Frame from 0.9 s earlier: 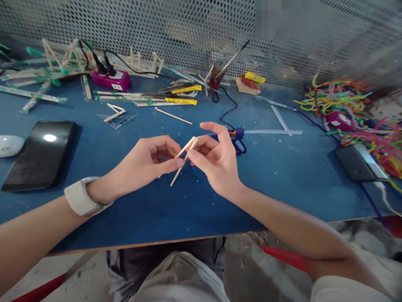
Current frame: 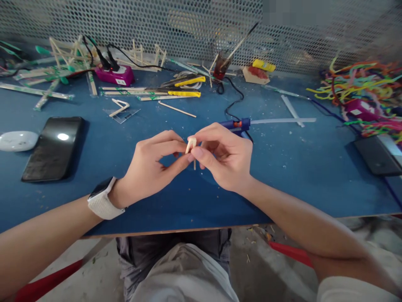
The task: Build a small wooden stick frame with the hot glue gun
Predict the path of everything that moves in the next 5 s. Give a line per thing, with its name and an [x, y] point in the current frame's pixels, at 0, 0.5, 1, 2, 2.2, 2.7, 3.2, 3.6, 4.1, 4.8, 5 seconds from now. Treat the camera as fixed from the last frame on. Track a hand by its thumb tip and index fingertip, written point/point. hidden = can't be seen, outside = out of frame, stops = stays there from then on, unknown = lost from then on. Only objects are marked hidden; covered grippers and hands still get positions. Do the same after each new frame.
left hand: [191, 152]/[193, 159] [192, 153]/[193, 162] [193, 154]/[192, 159] [195, 155]/[195, 159] [196, 155]/[194, 158] [197, 157]/[195, 158] stops
right hand: [187, 155]/[186, 144] [187, 154]/[189, 147] [193, 149]/[194, 147] [192, 155]/[193, 147] [191, 151]/[194, 147] [201, 144]/[196, 138] [203, 139]/[198, 139] [203, 140]/[200, 144] [202, 146]/[199, 146] [194, 146]/[194, 148] [194, 146]/[192, 148]

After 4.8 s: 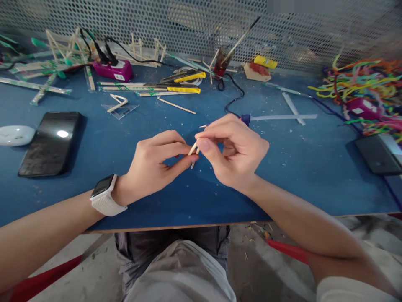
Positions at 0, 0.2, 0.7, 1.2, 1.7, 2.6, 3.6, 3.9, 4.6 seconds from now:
V-shaped wooden stick frame: [194, 151] [194, 151] [194, 151] [201, 160] [199, 177] [196, 176] [189, 186] [187, 186] [186, 182]
left hand: [195, 154]/[194, 158] [195, 155]/[193, 158] [196, 156]/[192, 159] [188, 155]/[190, 150] [188, 153]/[186, 164] [195, 160]/[190, 166] [202, 171]/[196, 181] [201, 168]/[190, 180] [201, 167]/[196, 177]
right hand: [192, 141]/[193, 143] [192, 141]/[190, 143] [192, 140]/[190, 146] [208, 135]/[207, 141] [195, 151]/[195, 152] [191, 153]/[196, 157] [190, 159]/[196, 161] [192, 155]/[194, 158] [191, 148]/[194, 157]

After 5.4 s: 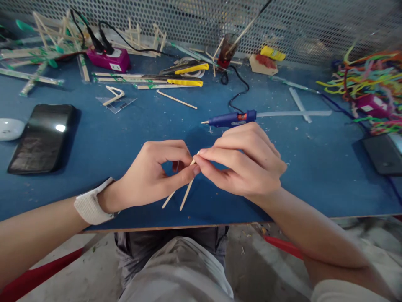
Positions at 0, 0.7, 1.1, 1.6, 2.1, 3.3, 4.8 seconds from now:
V-shaped wooden stick frame: [185, 182] [186, 181] [189, 177] [187, 162] [200, 154] [171, 150] [184, 142]
blue hot glue gun: [236, 120] [236, 120] [236, 120] [236, 120] [236, 120] [236, 120] [234, 135]
left hand: [199, 165]/[190, 178] [201, 165]/[188, 177] [200, 164]/[189, 177] [205, 156]/[194, 161] [194, 151]/[189, 133] [175, 116]/[166, 126] [199, 126]/[186, 140]
right hand: [193, 154]/[196, 160] [192, 156]/[197, 159] [196, 154]/[194, 159] [192, 164]/[195, 151] [187, 168]/[200, 160] [276, 129]/[280, 94] [211, 143]/[212, 138]

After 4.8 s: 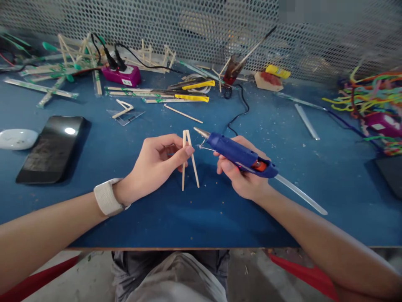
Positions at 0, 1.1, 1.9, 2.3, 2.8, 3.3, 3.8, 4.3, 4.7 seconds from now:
V-shaped wooden stick frame: [189, 159] [185, 176] stops
blue hot glue gun: [240, 154] [235, 158] stops
left hand: [205, 146]/[191, 156] [195, 159]/[188, 176] [193, 159]/[190, 174] [193, 158]/[188, 176] [192, 158]/[189, 176] [191, 158]/[191, 174] [192, 158]/[191, 174] [192, 160]/[187, 177] [192, 159]/[187, 178]
right hand: [216, 161]/[218, 155] [225, 171]/[222, 169] [227, 166]/[229, 173] [221, 167]/[231, 174] [218, 165]/[230, 175] stops

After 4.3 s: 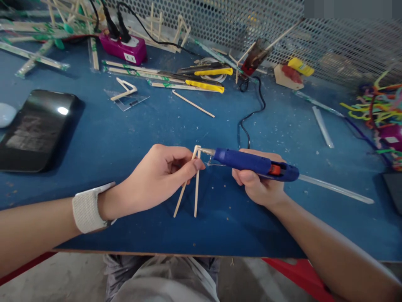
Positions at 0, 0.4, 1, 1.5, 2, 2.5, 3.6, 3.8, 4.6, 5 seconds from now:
V-shaped wooden stick frame: [192, 180] [192, 180] [191, 180] [192, 182] [191, 182] [192, 182] [192, 181] [193, 181] [188, 178] [180, 172]
blue hot glue gun: [252, 163] [252, 162] [254, 161] [252, 163] [250, 168] [248, 174] [253, 170] [260, 173] [256, 144] [248, 140]
left hand: [203, 161]/[195, 179] [204, 160]/[195, 180] [204, 158]/[199, 177] [202, 159]/[198, 178] [202, 159]/[195, 179] [205, 160]/[195, 179] [203, 160]/[199, 178] [205, 161]/[199, 180] [200, 155]/[201, 172] [189, 147]/[193, 166]
right hand: [233, 169]/[242, 183] [234, 169]/[243, 182] [238, 169]/[249, 181] [233, 170]/[241, 181] [225, 175]/[234, 178] [219, 184]/[234, 177] [227, 180]/[238, 177] [232, 180]/[241, 177] [237, 148]/[245, 150] [233, 143]/[256, 153]

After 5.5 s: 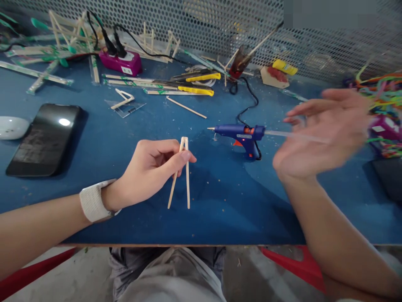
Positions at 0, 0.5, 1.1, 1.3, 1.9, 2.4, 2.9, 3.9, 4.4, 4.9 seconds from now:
V-shaped wooden stick frame: [182, 171] [191, 190] [194, 193] [191, 188] [192, 190] [191, 185] [196, 189] [198, 190] stops
left hand: [193, 150]/[194, 165] [206, 176]/[194, 192] [208, 180]/[196, 195] [206, 174]/[201, 187] [206, 175]/[201, 190] [211, 173]/[197, 186] [211, 177]/[201, 195] [218, 176]/[196, 195] [220, 182]/[192, 195] [211, 179]/[198, 198]

